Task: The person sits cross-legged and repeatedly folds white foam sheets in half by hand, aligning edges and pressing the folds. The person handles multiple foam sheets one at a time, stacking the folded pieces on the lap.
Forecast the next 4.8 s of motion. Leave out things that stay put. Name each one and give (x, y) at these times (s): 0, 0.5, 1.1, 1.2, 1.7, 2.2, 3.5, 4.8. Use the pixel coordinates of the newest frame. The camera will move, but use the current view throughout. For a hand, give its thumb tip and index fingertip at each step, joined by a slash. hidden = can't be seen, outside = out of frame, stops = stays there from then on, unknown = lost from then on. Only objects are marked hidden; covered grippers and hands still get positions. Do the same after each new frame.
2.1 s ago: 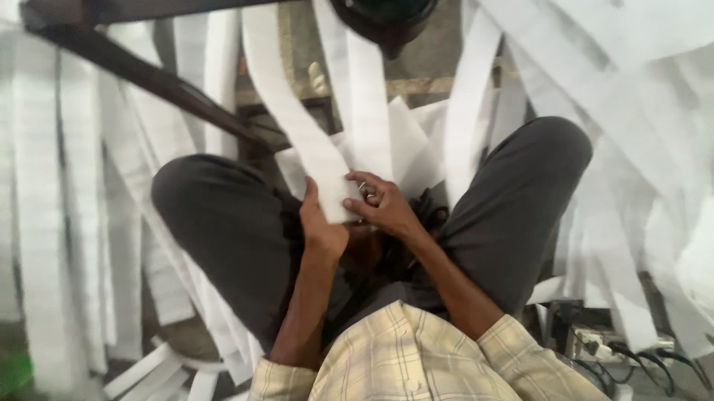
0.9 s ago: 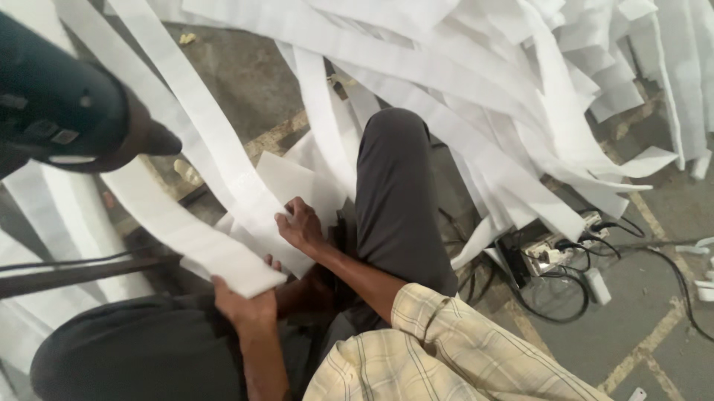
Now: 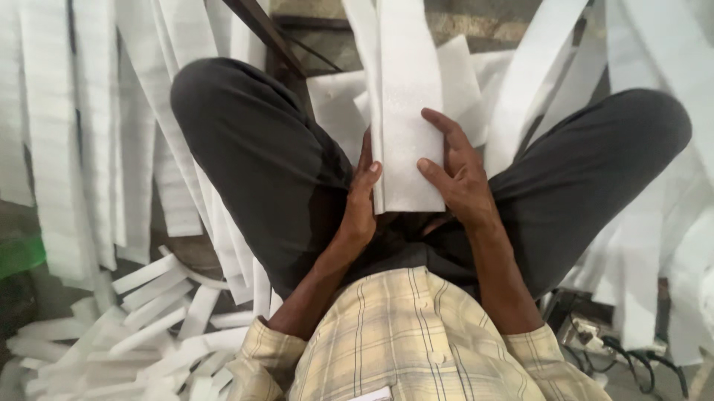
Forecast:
long white foam strip: (373, 100) (367, 56) (366, 102) (371, 124) (382, 116) (401, 116) (427, 80) (418, 52)
long white foam strip: (411, 100) (391, 118) (398, 121) (406, 122) (417, 127) (433, 133) (460, 112) (446, 88)
left hand: (377, 161)/(372, 126) (355, 165)/(382, 153) (361, 160)/(380, 147) (364, 163)/(374, 136) (387, 169)/(375, 122) (393, 163)/(391, 120) (386, 140)/(417, 94) (403, 114)/(408, 72)
right hand: (415, 163)/(423, 112) (398, 161)/(404, 115) (407, 164)/(413, 121) (416, 164)/(418, 127) (423, 156)/(426, 117) (432, 154)/(444, 115) (457, 135)/(463, 90) (434, 113)/(448, 69)

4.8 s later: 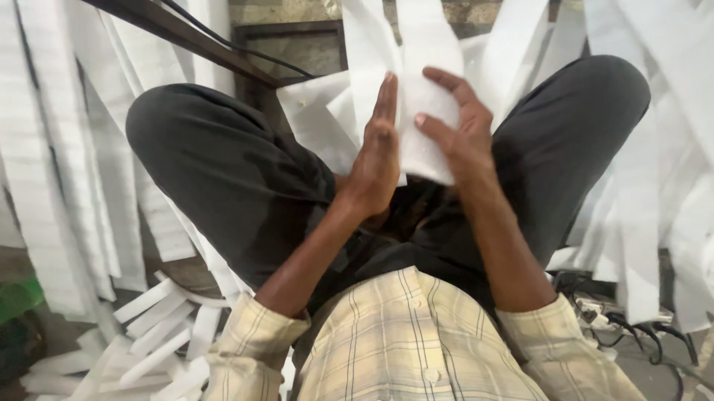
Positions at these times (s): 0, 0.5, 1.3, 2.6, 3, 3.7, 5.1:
long white foam strip: (393, 61) (395, 116) (436, 143) (430, 142) (434, 137) (439, 136) (415, 157)
long white foam strip: (428, 89) (435, 126) (482, 164) (473, 154) (479, 150) (484, 150) (472, 83)
left hand: (381, 135)/(387, 78) (411, 235)/(398, 156) (461, 193)/(419, 126) (447, 187)/(418, 125) (449, 188)/(423, 127) (452, 187)/(424, 128) (368, 50)/outside
right hand: (417, 121)/(428, 71) (428, 195)/(432, 149) (507, 163)/(493, 122) (464, 160)/(487, 95) (473, 159)/(484, 103) (479, 160)/(490, 101) (459, 22)/outside

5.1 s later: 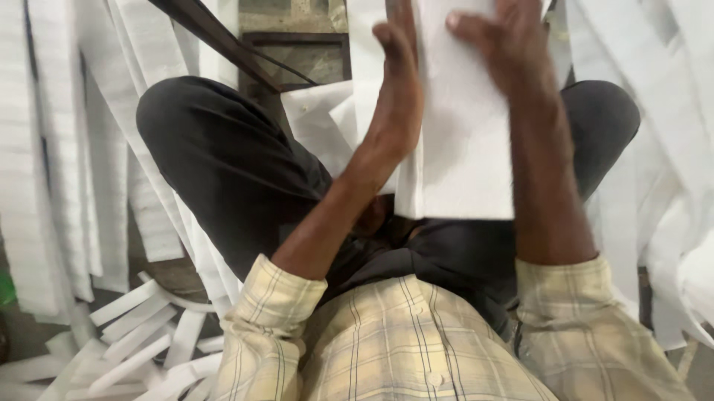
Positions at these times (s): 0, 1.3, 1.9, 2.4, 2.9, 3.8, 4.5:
long white foam strip: (411, 156) (425, 138) (390, 152) (468, 259) (445, 227) (478, 237) (470, 260)
long white foam strip: (463, 95) (462, 165) (420, 158) (510, 243) (499, 232) (526, 204) (554, 238)
left hand: (381, 50)/outside (424, 96)/(407, 83) (376, 98)/(369, 103) (498, 229)/(453, 191) (447, 165)/(419, 151) (509, 217)/(452, 155) (493, 328)/(477, 192)
right hand: (455, 39)/outside (621, 340)/(542, 290) (449, 257)/(451, 197) (543, 275)/(519, 243) (470, 189)/(479, 149) (493, 248)/(519, 210) (535, 320)/(554, 274)

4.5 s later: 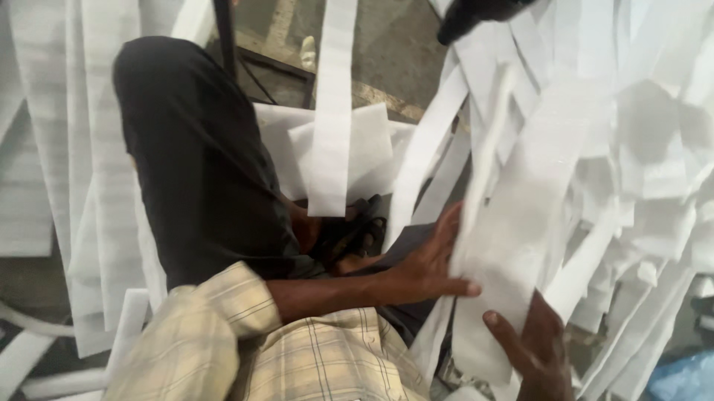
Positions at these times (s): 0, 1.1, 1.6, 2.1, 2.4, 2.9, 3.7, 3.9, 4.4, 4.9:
long white foam strip: (463, 245) (476, 241) (469, 273) (470, 261) (470, 256) (444, 259) (442, 268) (439, 259) (432, 240) (416, 244)
long white foam strip: (508, 245) (509, 208) (471, 242) (495, 239) (496, 245) (471, 236) (475, 231) (467, 229) (469, 212) (466, 216)
left hand: (485, 292)/(467, 198) (503, 224)/(451, 138) (487, 230)/(446, 157) (467, 199)/(445, 143) (466, 197)/(459, 148) (449, 191)/(436, 146) (447, 190)/(438, 150) (435, 182)/(431, 141) (412, 129)/(425, 93) (429, 118)/(433, 85)
right hand: (493, 308)/(503, 276) (515, 236)/(513, 202) (497, 225)/(475, 213) (499, 213)/(524, 153) (493, 179)/(513, 154) (484, 167)/(489, 179) (481, 161)/(496, 153) (474, 151)/(482, 149) (472, 116)/(471, 115) (467, 106)/(473, 105)

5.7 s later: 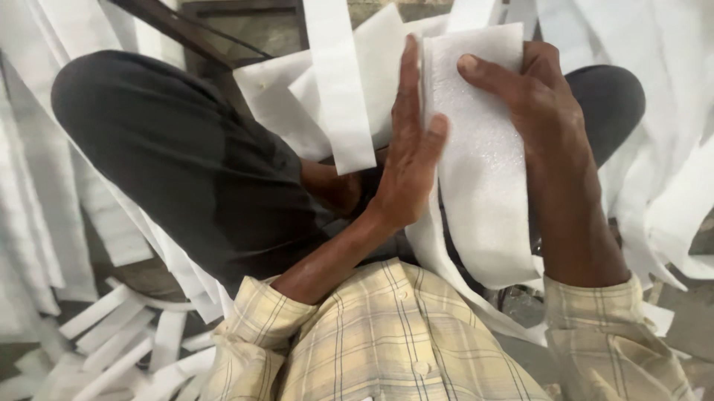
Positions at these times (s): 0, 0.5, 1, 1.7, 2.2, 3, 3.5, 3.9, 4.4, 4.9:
long white foam strip: (428, 239) (466, 187) (460, 173) (425, 146) (463, 167) (483, 224) (486, 212) (466, 205) (475, 231) (469, 236)
long white foam strip: (482, 178) (504, 145) (532, 166) (477, 121) (536, 167) (559, 228) (557, 226) (515, 220) (520, 237) (519, 250)
left hand: (449, 132)/(405, 59) (430, 51)/(376, 2) (382, 18)/outside (370, 69)/(347, 41) (421, 55)/(366, 49) (482, 109)/(432, 104) (447, 107)/(412, 80) (451, 84)/(418, 47) (486, 162)/(450, 122) (473, 167)/(441, 118)
right hand: (471, 64)/(481, 55) (556, 264)/(572, 234) (557, 285)/(570, 263) (492, 158)/(492, 107) (512, 117)/(524, 68) (541, 153)/(525, 144) (545, 145)/(557, 103) (491, 107)/(498, 65) (511, 153)/(518, 102) (508, 150)/(516, 104)

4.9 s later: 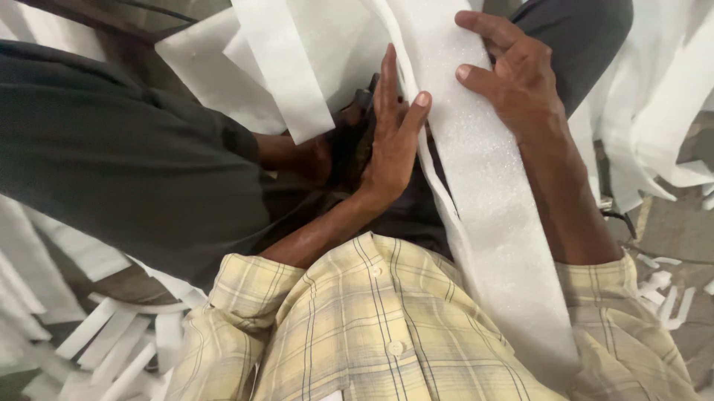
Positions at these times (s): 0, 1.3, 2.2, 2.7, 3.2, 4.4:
long white foam strip: (433, 178) (379, 189) (373, 131) (403, 158) (391, 150) (407, 162)
long white foam strip: (485, 184) (483, 181) (470, 163) (459, 178) (454, 169) (462, 178)
left hand: (423, 100)/(385, 54) (394, 54)/(355, 11) (338, 51)/(386, 61) (354, 66)/(371, 44) (365, 61)/(383, 60) (385, 85)/(358, 35)
right hand: (458, 74)/(460, 20) (466, 104)/(467, 30) (463, 102)/(469, 19) (443, 91)/(432, 29) (423, 58)/outside (436, 83)/(430, 42)

